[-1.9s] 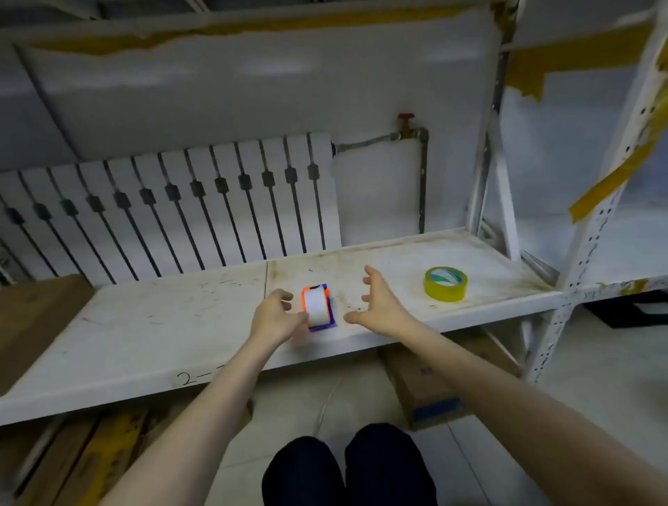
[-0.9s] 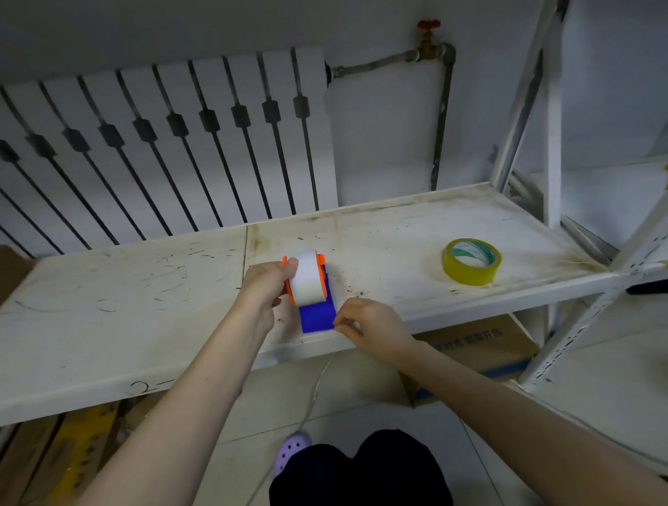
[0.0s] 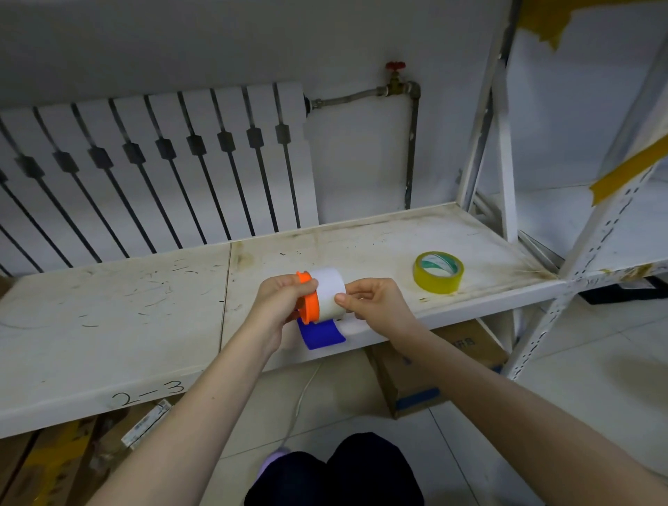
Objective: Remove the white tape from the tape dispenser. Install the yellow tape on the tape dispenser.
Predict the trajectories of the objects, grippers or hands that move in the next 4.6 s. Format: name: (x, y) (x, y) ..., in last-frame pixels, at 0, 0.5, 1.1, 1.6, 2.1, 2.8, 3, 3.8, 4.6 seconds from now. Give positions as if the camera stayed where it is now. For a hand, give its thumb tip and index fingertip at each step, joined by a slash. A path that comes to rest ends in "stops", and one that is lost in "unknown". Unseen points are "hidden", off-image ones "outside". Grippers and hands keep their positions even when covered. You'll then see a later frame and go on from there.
orange and blue tape dispenser: (314, 308) (335, 297) (350, 291) (352, 296) (349, 294) (317, 301) (309, 299) (292, 289) (289, 297)
white tape roll: (328, 293) (337, 283) (443, 234) (481, 254) (473, 259) stops
yellow tape roll: (438, 272) (438, 272) (438, 272) (438, 272) (436, 268) (400, 281) (372, 268) (319, 288) (313, 288)
left hand: (318, 280)/(312, 282) (316, 275)/(323, 282) (344, 266)/(345, 266) (347, 271)/(341, 268) (341, 277)/(341, 272) (307, 286)/(310, 283) (296, 285)/(298, 280) (285, 284)/(280, 280) (285, 285)/(288, 297)
right hand: (335, 294)/(338, 289) (344, 286)/(351, 288) (448, 249)/(445, 247) (488, 267)/(478, 266) (430, 268)/(433, 267) (404, 290)/(405, 282) (382, 268)/(378, 272) (330, 286)/(321, 282) (328, 290)/(319, 278)

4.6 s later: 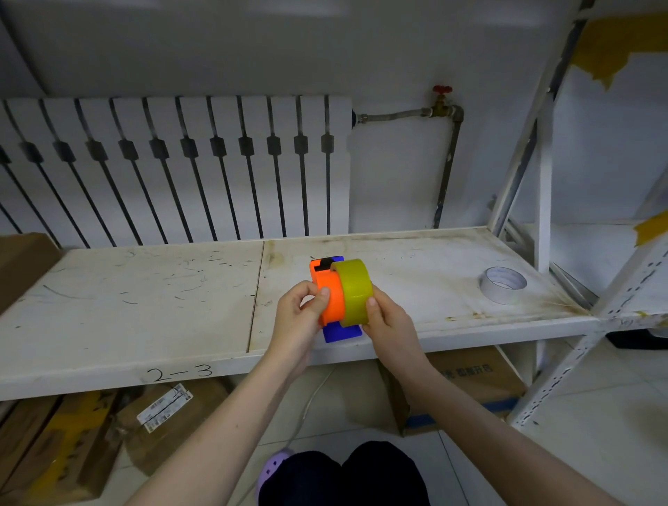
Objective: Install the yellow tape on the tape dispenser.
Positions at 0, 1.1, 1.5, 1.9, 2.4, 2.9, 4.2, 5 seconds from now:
orange and blue tape dispenser: (329, 297) (352, 299) (353, 308) (345, 320) (345, 318) (344, 318) (344, 328) (354, 334)
yellow tape roll: (353, 292) (351, 308) (351, 312) (350, 327) (350, 330) (348, 330) (332, 316) (338, 325)
left hand: (327, 286)/(328, 297) (348, 316)/(345, 303) (345, 331)/(348, 312) (339, 352)/(347, 326) (340, 355)/(347, 331) (347, 348)/(346, 331) (346, 333)/(339, 314) (346, 342)/(330, 303)
right hand: (366, 296)/(357, 284) (369, 309)/(350, 328) (362, 330)/(359, 334) (345, 309)/(351, 289) (352, 299)/(349, 296) (358, 295)/(361, 301) (341, 285)/(338, 301) (361, 284)/(365, 271)

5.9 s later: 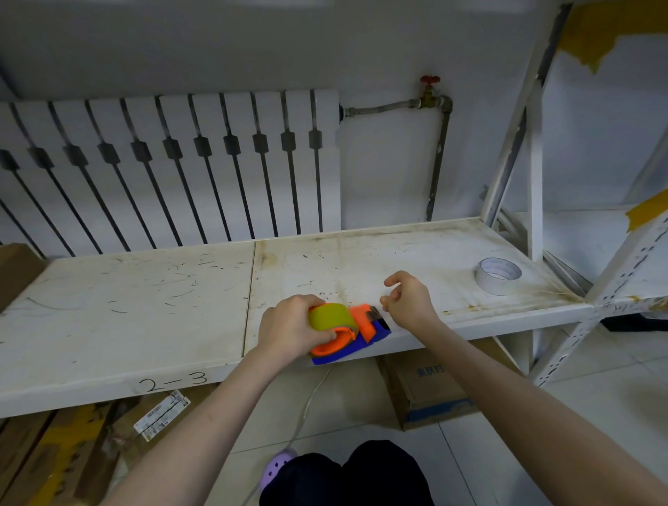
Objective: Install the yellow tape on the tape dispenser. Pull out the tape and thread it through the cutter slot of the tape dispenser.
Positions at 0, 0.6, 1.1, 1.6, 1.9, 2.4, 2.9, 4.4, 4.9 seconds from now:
orange and blue tape dispenser: (349, 333) (350, 333) (350, 335) (341, 333) (337, 324) (337, 325) (338, 325) (327, 330) (329, 332)
yellow tape roll: (331, 327) (336, 324) (341, 323) (322, 325) (314, 320) (322, 317) (324, 317) (280, 312) (279, 313)
left hand: (341, 328)/(326, 299) (348, 331)/(331, 300) (352, 329)/(336, 314) (329, 335)/(319, 306) (317, 330)/(305, 301) (339, 320)/(326, 299) (342, 326)/(331, 284) (339, 340)/(336, 326) (337, 340)/(340, 326)
right hand: (389, 295)/(388, 283) (374, 279)/(362, 266) (342, 258)/(326, 247) (402, 262)/(397, 250) (405, 286)/(404, 275) (377, 279)/(377, 261) (357, 264)/(349, 246) (375, 326)/(383, 323) (374, 328)/(382, 324)

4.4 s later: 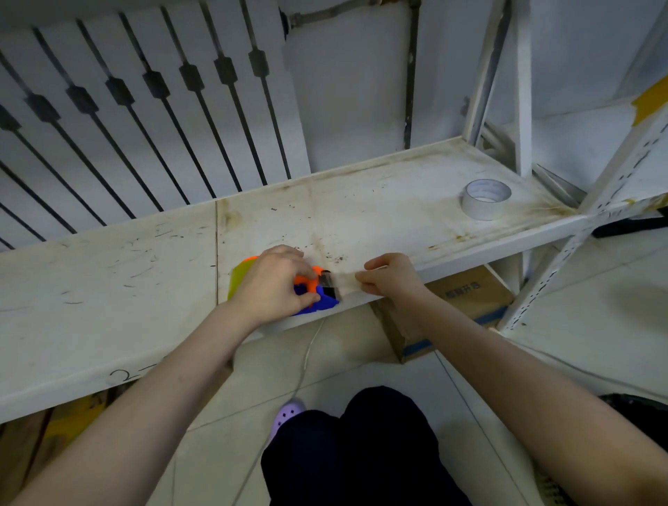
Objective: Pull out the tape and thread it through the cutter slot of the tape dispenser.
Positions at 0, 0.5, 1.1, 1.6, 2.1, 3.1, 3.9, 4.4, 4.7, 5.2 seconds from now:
yellow tape roll: (245, 278) (244, 279) (244, 279) (244, 279) (245, 278) (246, 278) (259, 292) (251, 281) (247, 277) (252, 275)
left hand: (317, 297)/(313, 282) (315, 297)/(317, 281) (312, 298)/(313, 287) (310, 297)/(313, 282) (303, 285)/(315, 273) (293, 276)/(311, 272) (296, 274)/(308, 279) (294, 273)/(305, 283) (296, 273)/(309, 279) (333, 284)/(314, 266)
right hand: (357, 275)/(365, 269) (355, 277)/(363, 271) (354, 274)/(363, 263) (354, 259)/(362, 247) (327, 268)/(347, 245) (329, 261)/(341, 240) (335, 243)/(329, 225) (334, 246)/(329, 228) (341, 247)/(336, 224) (340, 252)/(351, 227)

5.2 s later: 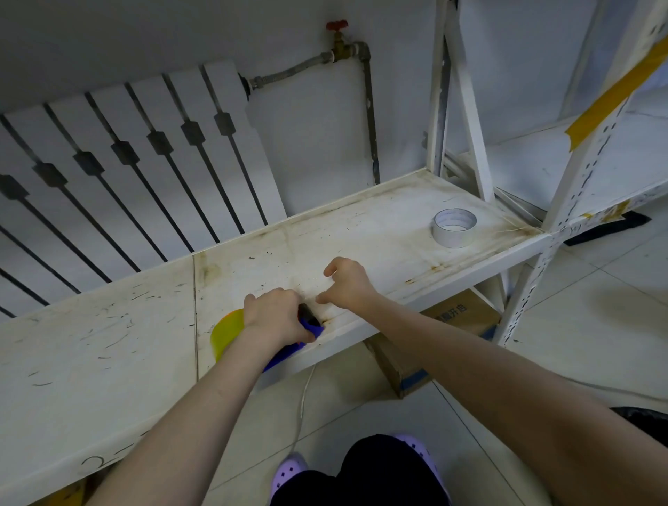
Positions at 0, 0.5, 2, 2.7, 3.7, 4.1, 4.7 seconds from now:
orange and blue tape dispenser: (293, 335) (300, 300) (296, 296) (307, 300) (313, 300) (309, 304) (308, 309)
yellow tape roll: (230, 334) hidden hidden hidden hidden hidden (293, 319)
left hand: (314, 333)/(293, 316) (319, 317)/(290, 290) (318, 307)/(279, 292) (329, 311)/(291, 294) (334, 313)/(300, 287) (330, 319)/(299, 287) (329, 323)/(301, 287)
right hand: (318, 298)/(327, 271) (321, 253)/(319, 234) (310, 247)/(296, 234) (311, 242)/(299, 229) (317, 246)/(311, 208) (334, 255)/(336, 221) (337, 271)/(349, 246)

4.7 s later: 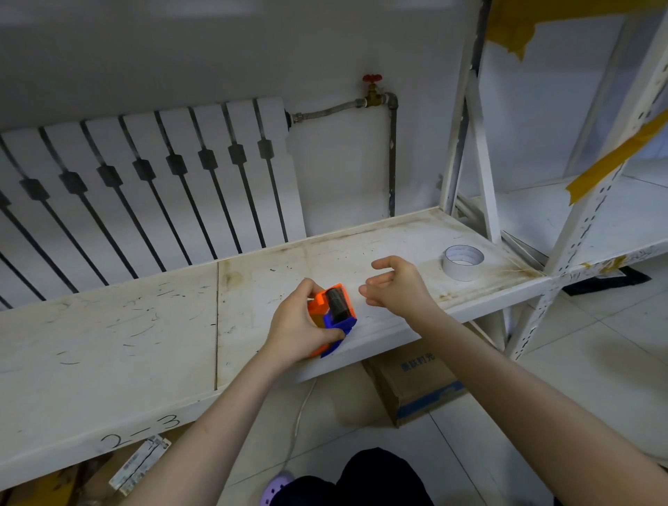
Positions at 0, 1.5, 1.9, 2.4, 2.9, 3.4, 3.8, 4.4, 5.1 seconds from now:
orange and blue tape dispenser: (331, 316) (313, 321) (309, 320) (305, 318) (302, 320) (302, 319) (306, 320) (308, 319) (302, 318)
yellow tape roll: (316, 323) (302, 330) (298, 331) (295, 329) (293, 334) stops
left hand: (348, 331)/(326, 296) (330, 335)/(317, 297) (325, 332)/(315, 295) (322, 327)/(308, 291) (320, 326)/(306, 291) (319, 323)/(303, 288) (322, 324)/(307, 292) (325, 322)/(306, 290) (322, 311)/(295, 289)
right hand: (360, 286)/(371, 266) (338, 302)/(340, 296) (334, 298)/(342, 290) (329, 295)/(343, 288) (325, 297)/(341, 295) (344, 301)/(342, 282) (325, 317)/(323, 286) (338, 274)/(330, 265) (318, 287)/(309, 268)

